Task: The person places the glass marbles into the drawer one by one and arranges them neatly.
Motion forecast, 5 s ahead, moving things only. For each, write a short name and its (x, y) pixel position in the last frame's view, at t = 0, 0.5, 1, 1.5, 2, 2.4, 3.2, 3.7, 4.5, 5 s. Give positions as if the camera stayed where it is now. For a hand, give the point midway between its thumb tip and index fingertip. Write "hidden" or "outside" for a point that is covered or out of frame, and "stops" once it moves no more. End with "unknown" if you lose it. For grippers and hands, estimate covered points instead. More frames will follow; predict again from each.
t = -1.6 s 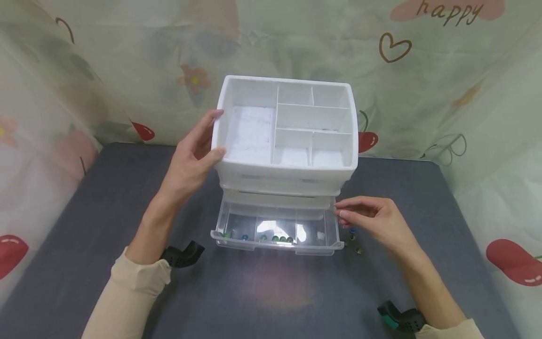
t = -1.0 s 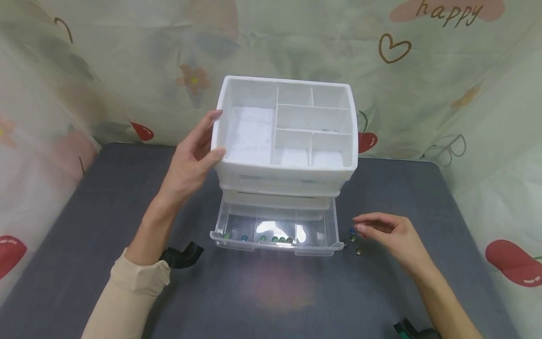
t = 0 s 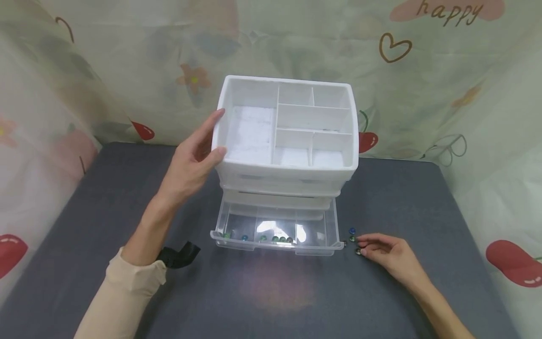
glass marble with red-orange swirl: (358, 252) (358, 250) (357, 247) (357, 239) (352, 228) (347, 220) (332, 211) (307, 206) (277, 208) (267, 213)
right hand: (356, 242) (351, 247) (353, 244) (353, 237) (349, 228) (344, 221) (330, 213) (307, 208) (276, 209) (268, 215)

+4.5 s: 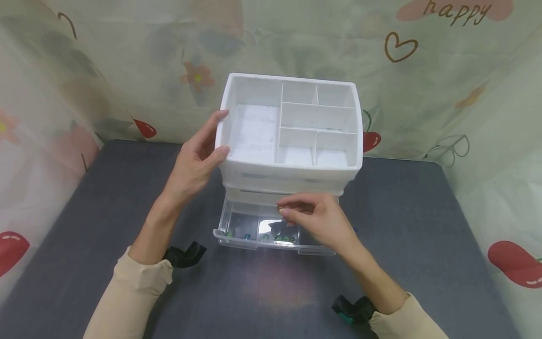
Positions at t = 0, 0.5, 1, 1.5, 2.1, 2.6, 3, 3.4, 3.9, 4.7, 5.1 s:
glass marble with red-orange swirl: (280, 208) (270, 213) (269, 219) (272, 237) stops
right hand: (279, 208) (270, 215) (269, 220) (271, 218) (284, 211) (309, 207) (326, 208) (340, 207) (348, 213) (354, 220) (354, 223)

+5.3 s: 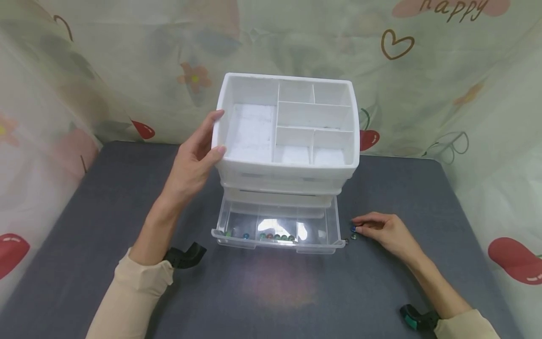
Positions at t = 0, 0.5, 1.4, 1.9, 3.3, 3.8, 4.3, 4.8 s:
blue glass marble: (354, 227) (355, 226) (354, 222) (355, 217) (330, 213) (311, 211) (288, 208) (273, 208)
right hand: (352, 223) (349, 223) (352, 221) (353, 215) (329, 213) (310, 212) (287, 210) (272, 209)

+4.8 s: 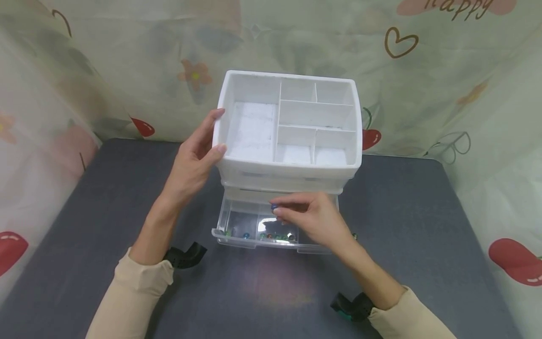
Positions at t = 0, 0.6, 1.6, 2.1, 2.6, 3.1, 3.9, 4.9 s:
blue glass marble: (274, 207) (266, 213) (256, 231) (255, 236) stops
right hand: (273, 209) (265, 213) (260, 220) (267, 215) (295, 208) (328, 205) (354, 214) (355, 227)

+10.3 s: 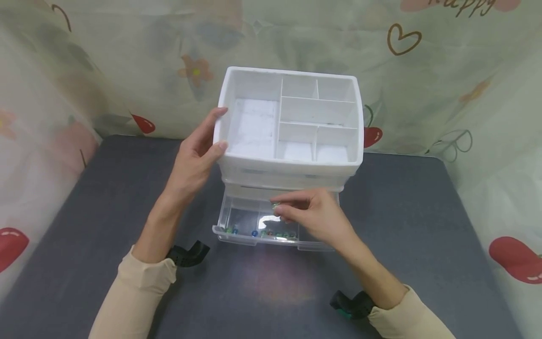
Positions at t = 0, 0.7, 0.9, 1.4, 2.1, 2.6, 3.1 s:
greenish glass marble: (275, 206) (260, 214) (259, 215) (244, 226) (247, 232) stops
right hand: (273, 207) (259, 212) (259, 214) (259, 217) (272, 217) (307, 219) (338, 217)

